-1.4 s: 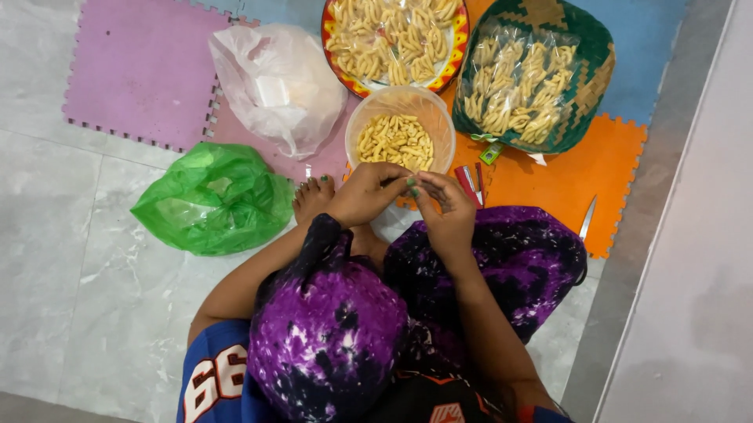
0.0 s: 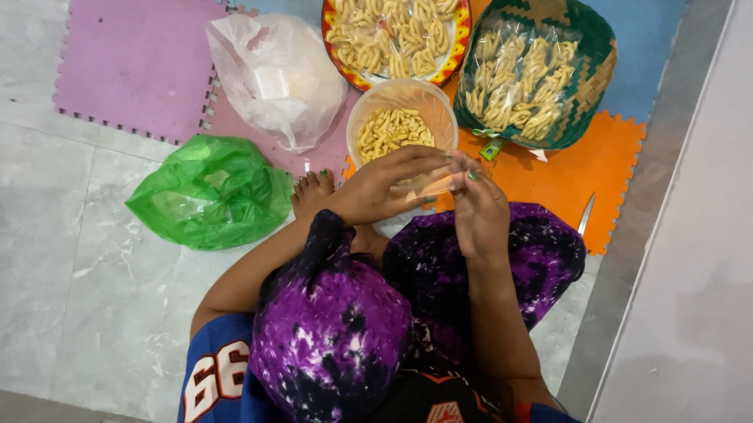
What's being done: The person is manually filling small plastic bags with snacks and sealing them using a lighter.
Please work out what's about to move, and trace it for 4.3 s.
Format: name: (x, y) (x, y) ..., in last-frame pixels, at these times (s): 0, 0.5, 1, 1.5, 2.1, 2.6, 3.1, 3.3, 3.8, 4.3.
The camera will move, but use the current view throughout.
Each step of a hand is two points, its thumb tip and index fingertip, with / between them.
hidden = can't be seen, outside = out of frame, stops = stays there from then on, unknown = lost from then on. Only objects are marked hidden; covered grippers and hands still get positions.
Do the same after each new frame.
small clear plastic bag: (433, 176) (427, 175) (435, 183) (414, 156) (419, 159) (471, 167) (468, 172) (467, 171) (456, 183) (463, 183)
left hand: (432, 195)/(448, 160) (411, 162)/(436, 183) (409, 172)/(430, 176) (428, 170)/(432, 103) (415, 129)/(424, 90) (481, 143)/(486, 134) (459, 155)/(464, 156) (469, 149)/(466, 133) (452, 156)/(454, 141) (459, 161)/(464, 149)
right hand: (468, 175)/(454, 181) (433, 184)/(431, 186) (424, 194)/(414, 178) (454, 184)/(414, 167) (416, 193)/(403, 155) (445, 209)/(463, 160) (447, 211)/(457, 154) (456, 216)/(468, 147) (463, 223)/(463, 166) (458, 217)/(465, 175)

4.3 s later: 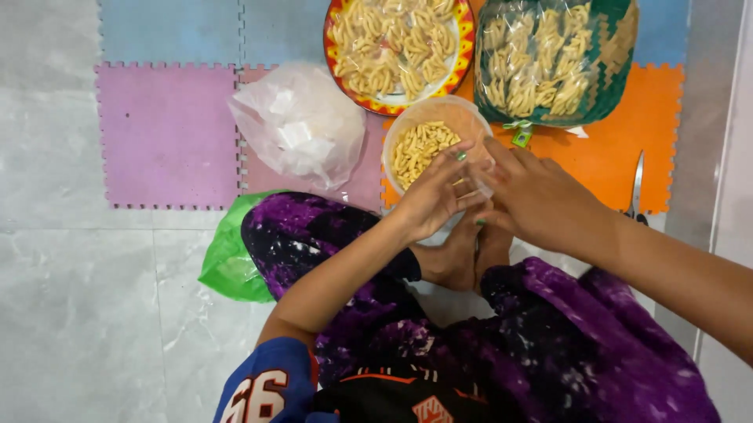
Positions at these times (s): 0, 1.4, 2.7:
small clear plastic bag: (473, 179) (408, 151) (393, 137)
left hand: (460, 157)/(466, 142) (390, 137)/(397, 123) (371, 129)/(378, 112)
right hand: (478, 216)/(473, 169) (446, 182)/(450, 126) (421, 165)/(417, 153)

